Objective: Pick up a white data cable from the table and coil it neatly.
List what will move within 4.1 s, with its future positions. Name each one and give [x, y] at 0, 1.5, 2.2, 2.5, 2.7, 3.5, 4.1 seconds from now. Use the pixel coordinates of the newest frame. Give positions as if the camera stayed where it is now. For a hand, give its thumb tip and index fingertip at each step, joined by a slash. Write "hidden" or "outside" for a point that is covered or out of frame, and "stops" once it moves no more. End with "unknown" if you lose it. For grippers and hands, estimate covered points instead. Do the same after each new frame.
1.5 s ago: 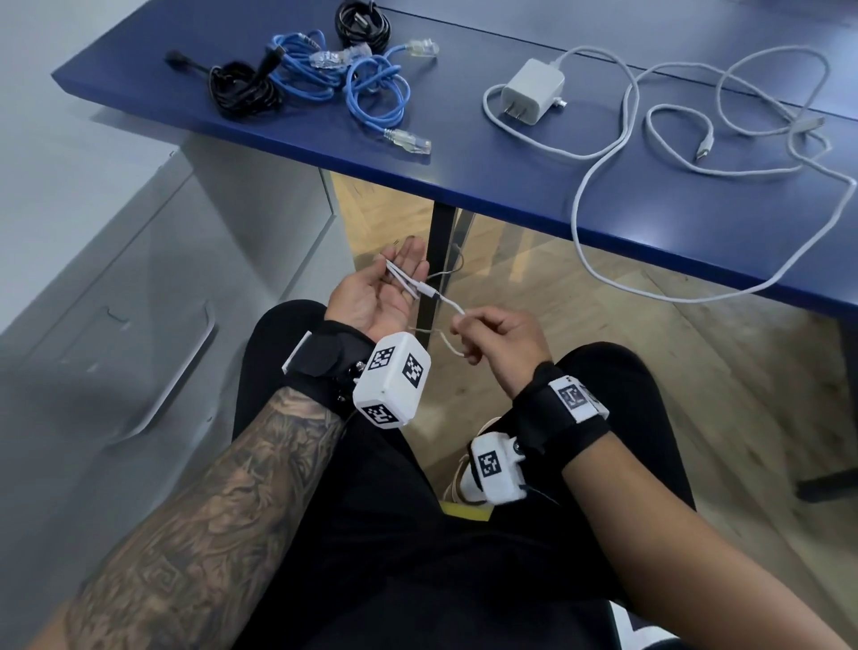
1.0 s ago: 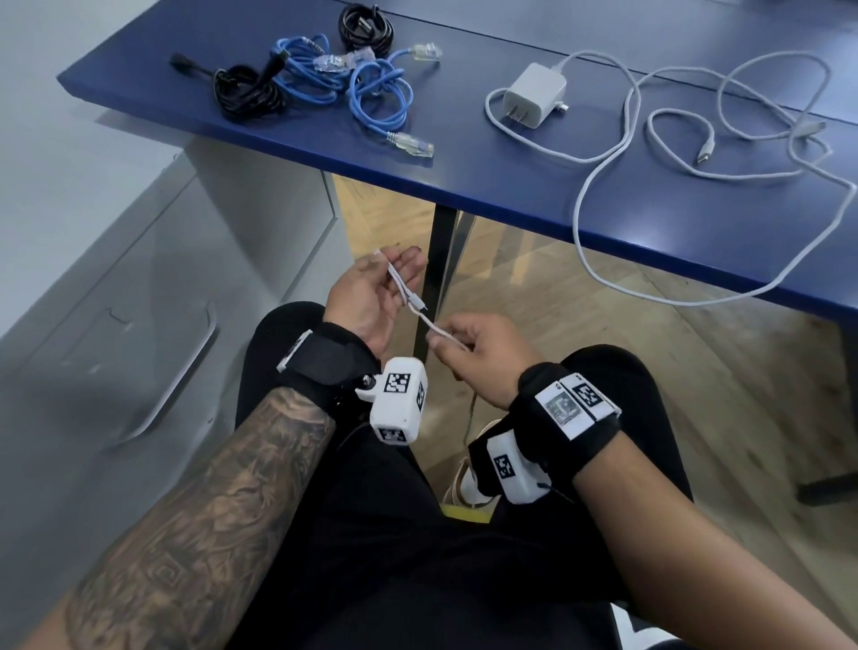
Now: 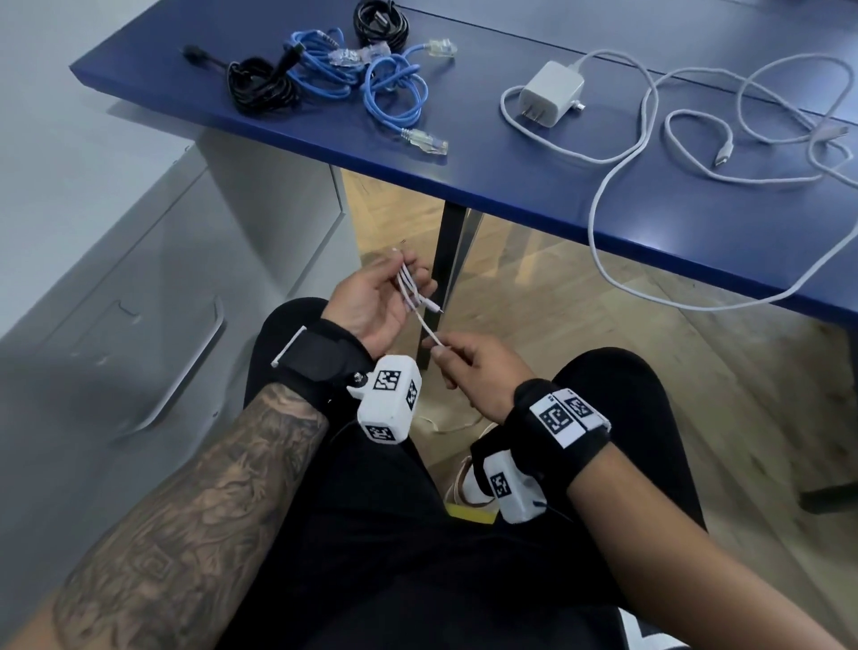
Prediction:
white data cable: [416, 298] [446, 310] [444, 320] [449, 320] [457, 324] [450, 310] [459, 300]
left hand: [400, 256]/[415, 256] [450, 287]/[460, 320] [457, 278]/[457, 313] [458, 281]/[445, 318] [463, 290]/[466, 322] [444, 267]/[434, 305] [441, 264]/[444, 300]
right hand: [436, 345]/[427, 355] [469, 288]/[466, 282] [467, 310]/[459, 313] [453, 327]/[455, 318] [476, 327]/[476, 330] [484, 300]/[481, 301] [432, 335]/[438, 306]

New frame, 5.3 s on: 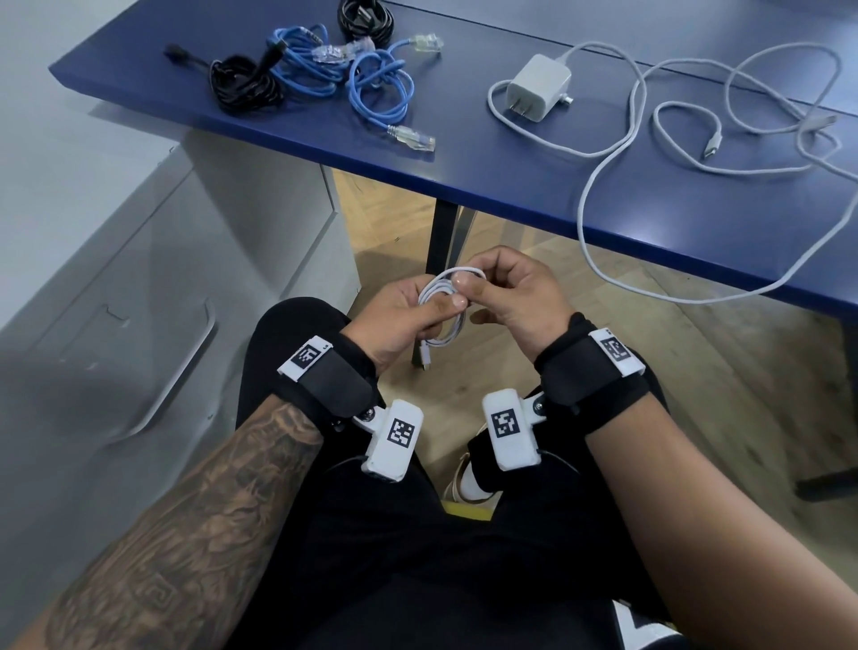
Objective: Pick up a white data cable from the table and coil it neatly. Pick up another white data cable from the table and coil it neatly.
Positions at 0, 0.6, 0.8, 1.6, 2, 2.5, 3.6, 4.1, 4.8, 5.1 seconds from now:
white data cable: [442, 306] [432, 306] [433, 287] [458, 99] [445, 84] [440, 70] stops
white data cable: [745, 138] [745, 138] [745, 138] [745, 138] [745, 138] [745, 138] [745, 138] [720, 154] outside outside
left hand: [463, 299]/[467, 300] [453, 291]/[449, 298] [420, 246]/[417, 287] [424, 86]/[434, 72] [376, 121]/[359, 63] [367, 132]/[373, 96] [523, 118]/[524, 110] [653, 180]/[654, 139] [857, 145]/outside outside
right hand: [457, 277]/[463, 276] [457, 274]/[446, 268] [460, 224]/[449, 221] [486, 123]/[495, 111] [472, 78]/[470, 78] [489, 96]/[466, 91] [637, 102]/[624, 84] [734, 188]/[754, 186] unknown

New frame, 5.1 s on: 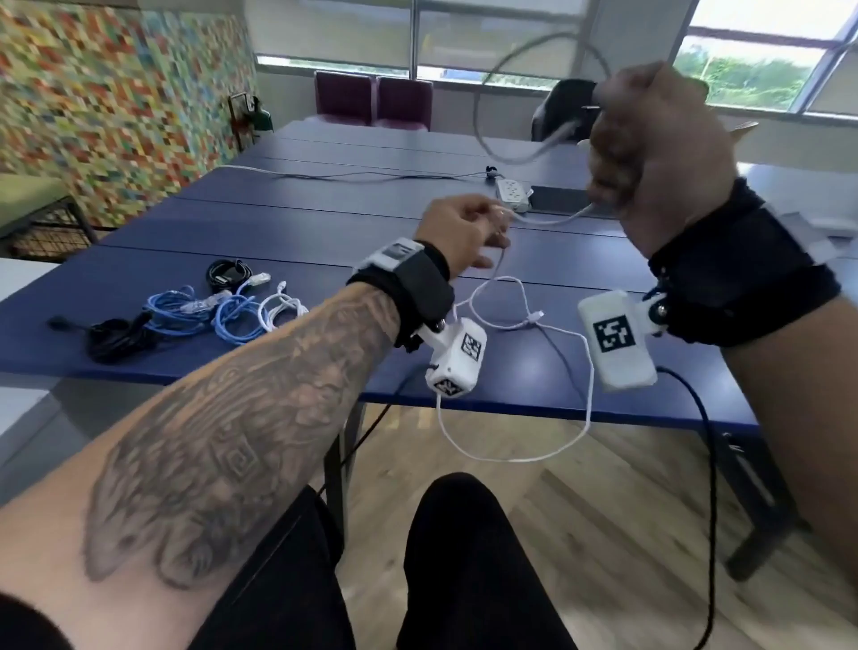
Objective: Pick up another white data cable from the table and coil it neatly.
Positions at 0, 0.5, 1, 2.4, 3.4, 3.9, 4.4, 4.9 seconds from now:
white data cable: [570, 161] [492, 219] [553, 128] [545, 120] [562, 116] [550, 162] [490, 236] [355, 505]
white charger with cable: hidden hidden hidden [463, 285] [469, 308] [462, 321] [460, 289] [460, 289]
left hand: [501, 218]/[509, 217] [483, 156]/[493, 150] [438, 294]/[428, 247] [414, 180]/[409, 184] [466, 237]/[472, 245] [441, 243]/[440, 247] [403, 195]/[422, 222] [301, 412]/[312, 415]
right hand: [598, 103]/[621, 109] [477, 228]/[484, 218] [553, 114]/[540, 113] [536, 109]/[533, 119] [526, 89]/[534, 104] [531, 153]/[529, 168] [467, 216]/[467, 241] [347, 525]/[326, 412]

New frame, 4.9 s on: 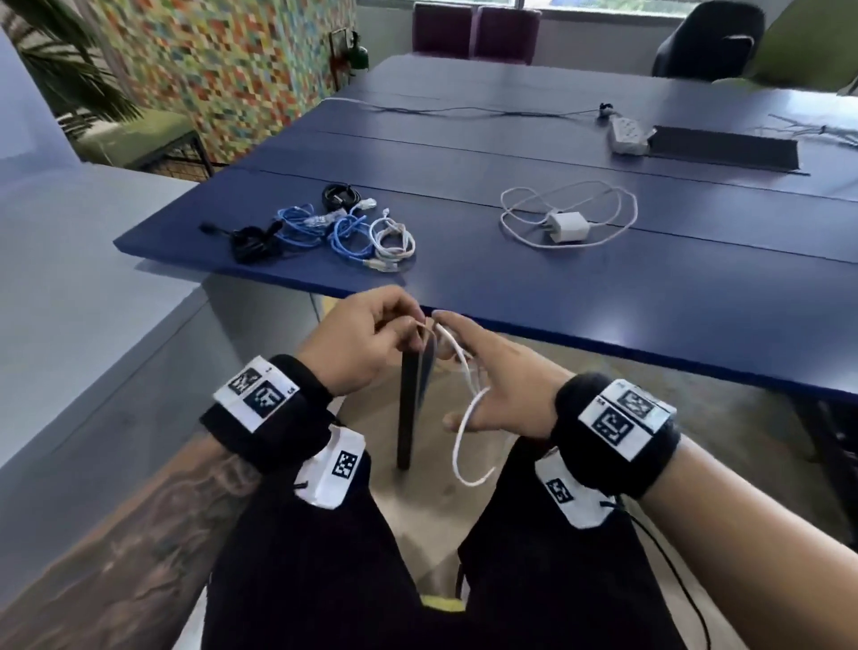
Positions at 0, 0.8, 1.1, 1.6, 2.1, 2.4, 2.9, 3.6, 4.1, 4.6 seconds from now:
white data cable: [466, 395] [417, 381] [409, 392] [370, 408] [402, 382] [379, 385] [375, 394] [403, 390] [369, 394] [403, 401]
left hand: [410, 320]/[419, 324] [386, 376]/[409, 374] [389, 375]/[401, 375] [355, 369]/[363, 368] [390, 382]/[409, 393] [363, 362]/[376, 356] [372, 372]/[383, 368] [394, 379]/[411, 385] [365, 369]/[376, 369] [397, 390]/[408, 408]
right hand: [444, 423]/[431, 324] [403, 366]/[406, 366] [411, 376]/[400, 376] [388, 426]/[376, 410] [425, 359]/[422, 353] [395, 412]/[381, 418] [382, 419]/[384, 430] [423, 377]/[410, 373] [387, 414]/[400, 429] [424, 368]/[421, 368]

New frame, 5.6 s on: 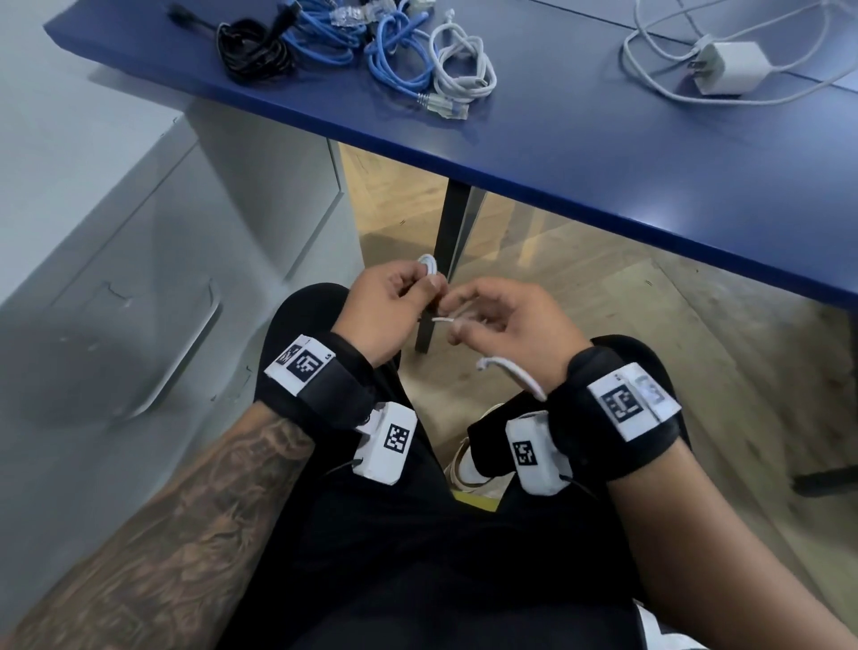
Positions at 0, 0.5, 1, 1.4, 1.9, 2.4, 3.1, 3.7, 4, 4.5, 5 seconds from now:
white data cable: [436, 295] [434, 285] [445, 317] [406, 286] [440, 300] [441, 303] [444, 299] [447, 299] [450, 289] [462, 290] [447, 290]
left hand: [436, 279]/[442, 295] [429, 282]/[432, 311] [437, 293]/[440, 316] [390, 246]/[406, 245] [444, 280]/[456, 300] [446, 285]/[456, 303] [454, 284]/[454, 305] [449, 266]/[463, 288] [451, 261]/[460, 285] [462, 278]/[469, 280] [443, 267]/[441, 264]
right hand: [456, 325]/[446, 309] [522, 277]/[506, 274] [472, 280]/[472, 281] [416, 345]/[406, 313] [459, 285]/[454, 281] [454, 284]/[462, 272] [467, 281]/[468, 256] [472, 266]/[465, 253] [476, 257]/[468, 259] [474, 279]/[468, 261] [472, 260]/[450, 260]

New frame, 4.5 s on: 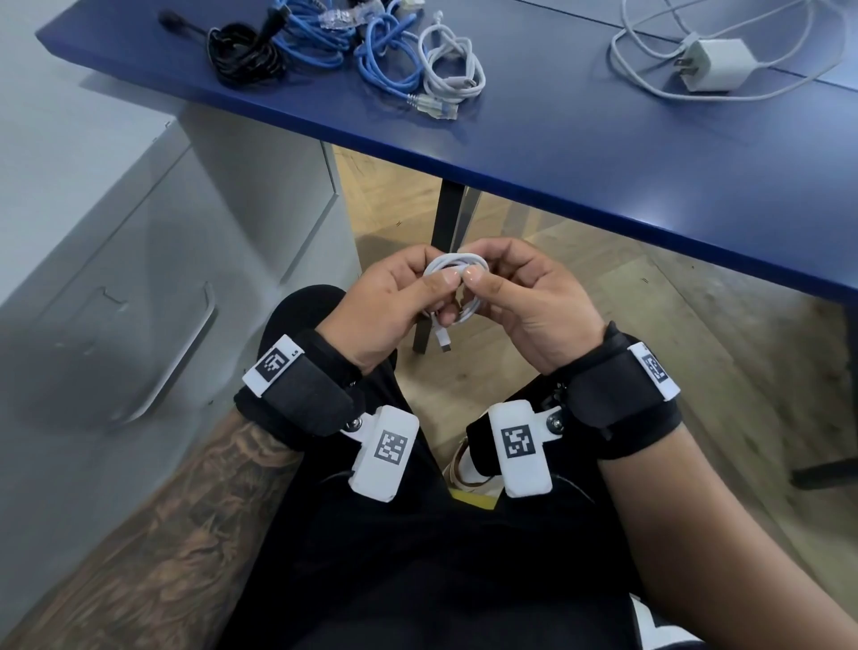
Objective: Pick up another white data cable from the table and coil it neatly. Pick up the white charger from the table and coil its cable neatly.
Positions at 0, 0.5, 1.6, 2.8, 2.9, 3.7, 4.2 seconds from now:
white data cable: [454, 288] [440, 288] [448, 261] [522, 105] stops
white charger with cable: [717, 64] [717, 64] [717, 64] [717, 64] [717, 64] [728, 116] [642, 263]
left hand: [454, 276]/[461, 278] [436, 266]/[433, 263] [427, 247]/[449, 246] [499, 124]/[521, 83] [520, 105]/[540, 81] [706, 73]/[698, 62] [680, 309]/[717, 161]
right hand: [467, 277]/[461, 259] [464, 258]/[443, 259] [469, 257]/[481, 233] [570, 106]/[564, 109] [615, 73]/[614, 69] [709, 128]/[739, 104] [650, 226]/[667, 261]

